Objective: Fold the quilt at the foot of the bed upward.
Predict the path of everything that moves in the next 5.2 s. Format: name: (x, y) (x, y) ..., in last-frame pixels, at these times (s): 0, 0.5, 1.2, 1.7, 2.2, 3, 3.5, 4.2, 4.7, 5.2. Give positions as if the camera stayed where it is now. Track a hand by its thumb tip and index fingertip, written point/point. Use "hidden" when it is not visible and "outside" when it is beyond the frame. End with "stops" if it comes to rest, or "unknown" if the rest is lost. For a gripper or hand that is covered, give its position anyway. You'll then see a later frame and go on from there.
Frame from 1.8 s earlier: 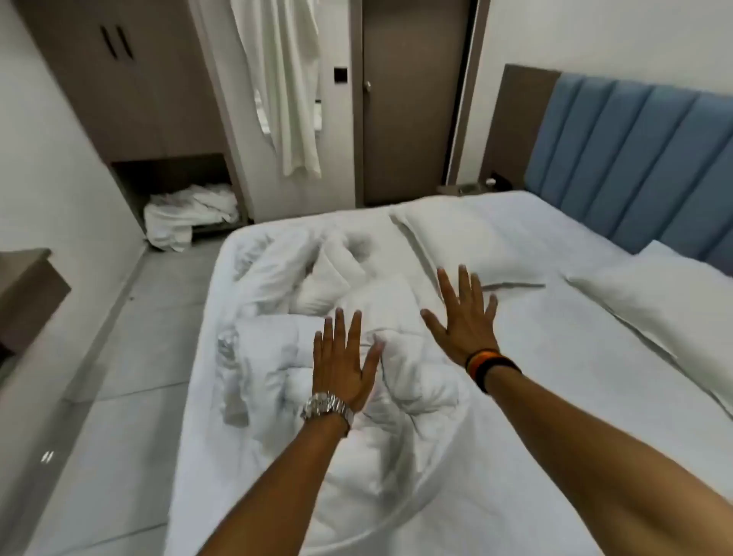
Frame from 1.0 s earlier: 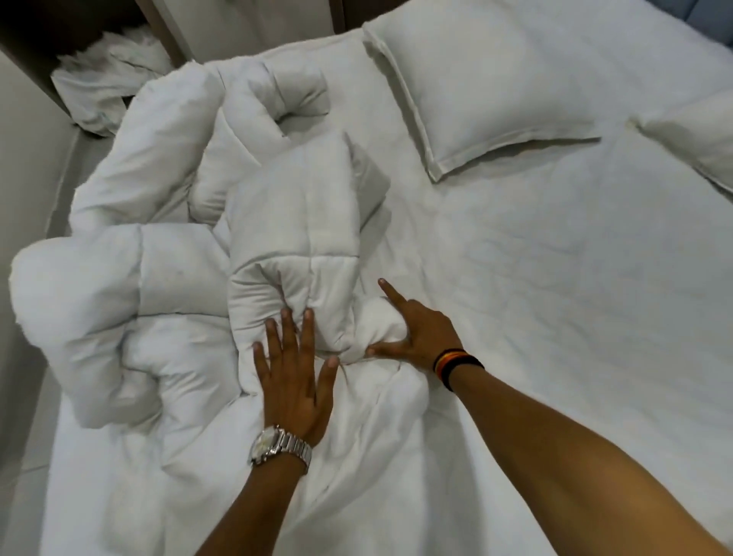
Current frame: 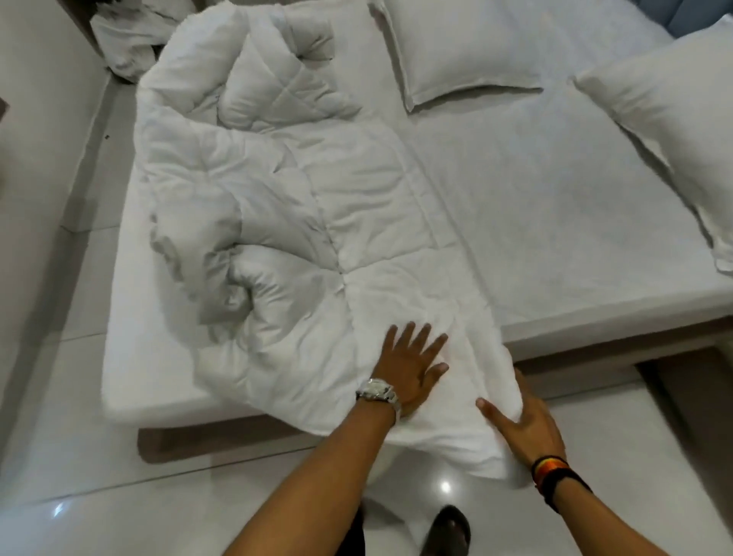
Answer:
white quilt: (315, 241) (288, 230) (267, 248) (257, 287) (248, 245) (193, 217) (223, 191) (138, 106) (216, 93) (185, 74)
left hand: (444, 362)/(440, 337) (251, 311)/(220, 302) (237, 334)/(202, 326) (98, 514)/(85, 517) (140, 301)/(129, 319) (84, 239)/(60, 241) (169, 174)/(150, 187) (79, 36)/(84, 55) (219, 50)/(199, 34) (124, 38)/(128, 47)
right hand: (480, 399)/(513, 370) (261, 326)/(283, 275) (251, 329)/(272, 282) (201, 471)/(224, 413) (186, 336)/(208, 300) (119, 262)/(155, 237) (153, 243)/(184, 231) (109, 92)/(140, 81) (156, 90)/(193, 83) (120, 70)/(164, 73)

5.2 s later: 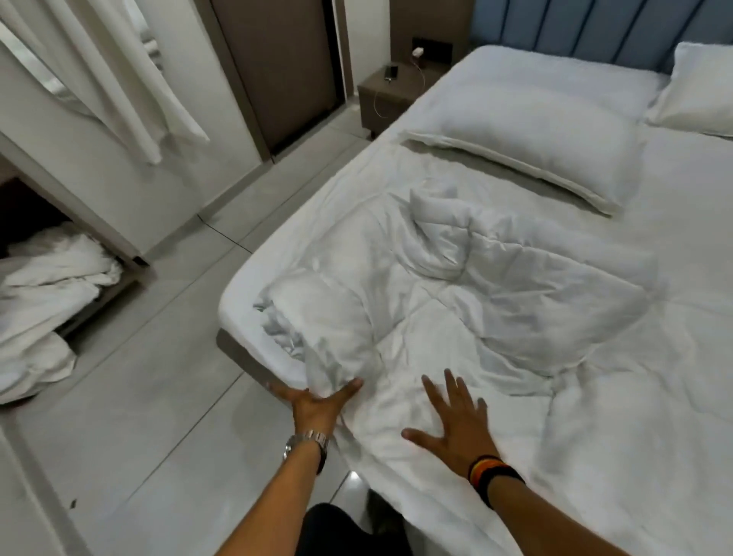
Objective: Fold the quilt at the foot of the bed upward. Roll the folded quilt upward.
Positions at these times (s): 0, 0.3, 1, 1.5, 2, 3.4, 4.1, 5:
white quilt: (515, 355) (451, 327) (351, 234) (346, 270) (329, 259) (331, 235) (327, 226) (322, 222)
left hand: (362, 376)/(286, 379) (232, 265)/(231, 317) (249, 172)/(241, 165) (200, 225)/(180, 241) (282, 184)/(287, 217) (256, 262)/(288, 265) (272, 186)/(295, 194) (277, 181)/(296, 184)
right hand: (405, 430)/(426, 374) (341, 296)/(370, 263) (271, 193)/(299, 175) (255, 261)/(292, 249) (267, 219)/(298, 218) (202, 251)/(201, 302) (196, 254)/(183, 286) (188, 263)/(166, 290)

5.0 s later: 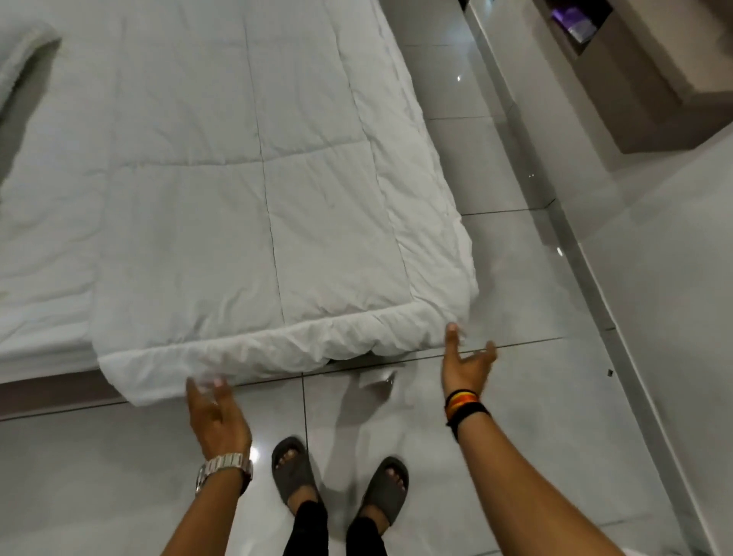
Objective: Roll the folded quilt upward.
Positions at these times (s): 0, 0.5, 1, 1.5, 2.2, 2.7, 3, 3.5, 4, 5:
white quilt: (269, 183) (260, 193) (251, 202) (210, 213) (233, 70) (230, 79) (230, 103) (209, 183) (199, 122) (223, 93)

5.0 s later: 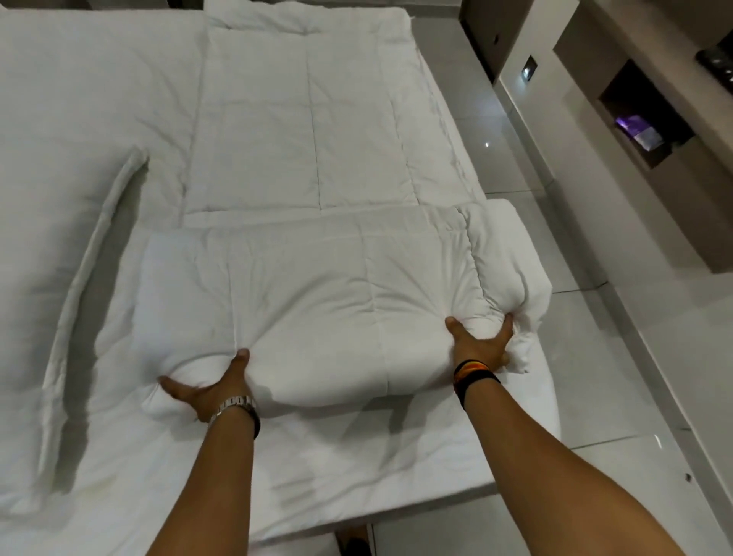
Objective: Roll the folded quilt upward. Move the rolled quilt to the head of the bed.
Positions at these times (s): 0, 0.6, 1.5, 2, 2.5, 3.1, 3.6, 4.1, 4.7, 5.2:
white quilt: (338, 246) (369, 477) (328, 250) (335, 256) (346, 456) (368, 512) (334, 254) (325, 252) (348, 252) (336, 267)
left hand: (247, 347)/(166, 379) outside (219, 313)/(148, 352) (238, 321)/(159, 364) outside (94, 457)/(30, 380) (263, 261)/(239, 230) (279, 229)/(260, 202) (325, 258)/(270, 283) (328, 271)/(272, 318)
right hand: (447, 319)/(507, 316) outside (445, 271)/(508, 306) (424, 285)/(498, 303) outside (536, 376)/(600, 336) (388, 246)/(411, 210) (360, 226)/(377, 192) (349, 153)/(341, 106) (336, 191)/(328, 162)

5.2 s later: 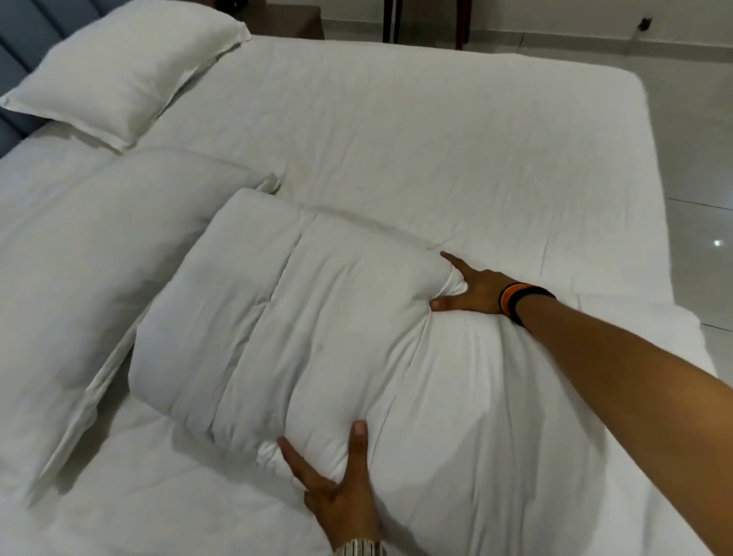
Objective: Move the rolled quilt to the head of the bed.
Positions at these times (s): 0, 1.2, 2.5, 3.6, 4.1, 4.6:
white quilt: (401, 378) outside outside outside hidden hidden
white pillow: (97, 287) (97, 287) (97, 287) outside outside outside
left hand: (361, 421)/(277, 439) outside outside outside outside outside
right hand: (428, 301)/(442, 249) outside outside outside outside outside

